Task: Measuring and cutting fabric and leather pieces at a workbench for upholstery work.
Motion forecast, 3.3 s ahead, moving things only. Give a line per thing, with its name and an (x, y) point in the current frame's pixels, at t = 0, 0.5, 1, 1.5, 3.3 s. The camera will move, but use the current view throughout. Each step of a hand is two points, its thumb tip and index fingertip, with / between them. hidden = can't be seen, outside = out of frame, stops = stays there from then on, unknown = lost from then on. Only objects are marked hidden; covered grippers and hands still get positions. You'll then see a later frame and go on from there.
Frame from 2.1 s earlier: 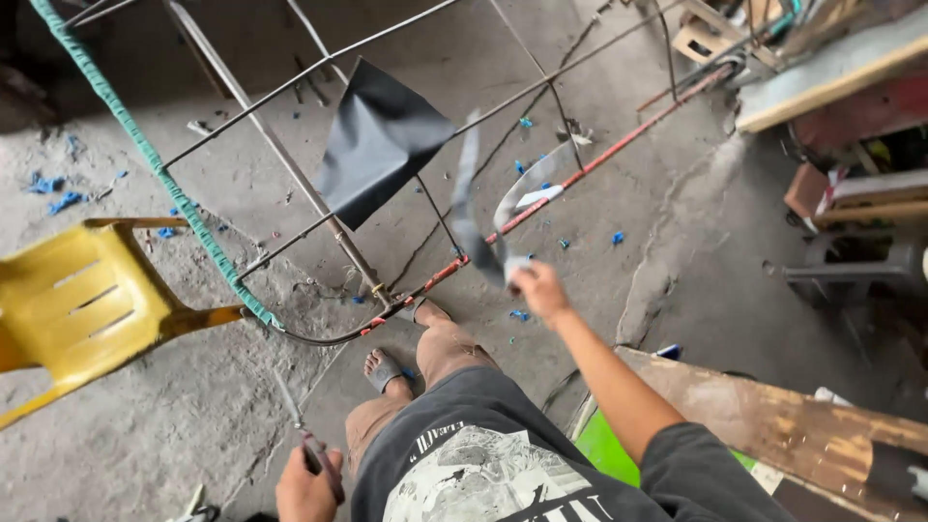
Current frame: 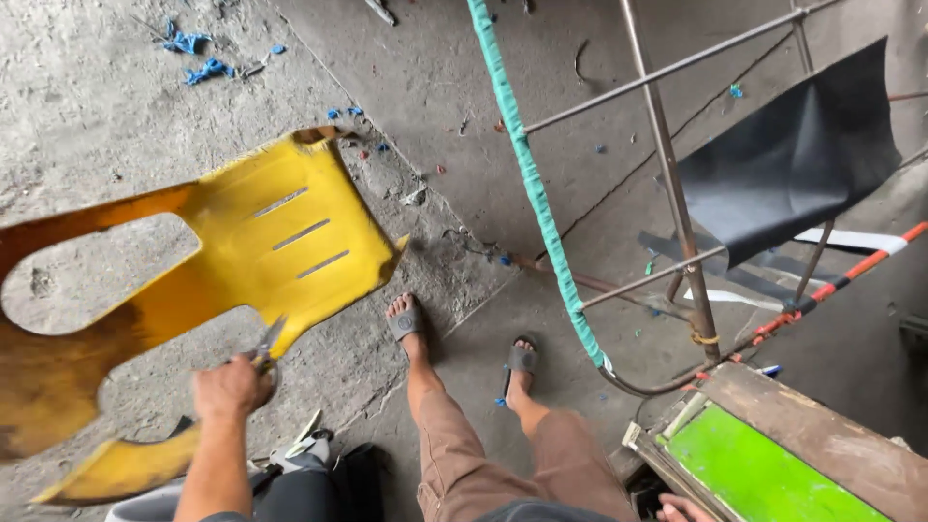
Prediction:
yellow plastic chair: (261, 246) (408, 338) (497, 423) (571, 429) (750, 437)
metal scissors: (267, 349) (428, 392) (529, 444) (616, 448) (824, 165)
black leather sheet: (790, 157) (790, 157) (790, 157) (790, 157) (801, 141)
left hand: (267, 379)/(241, 369) (445, 417)/(427, 431) (548, 458)/(533, 470) (638, 458)/(624, 472) (801, 201)/(792, 177)
right hand: (662, 489)/(660, 486) (714, 462)/(703, 449) (801, 455)/(792, 452) (910, 331)/(896, 333) (848, 415)/(833, 414)

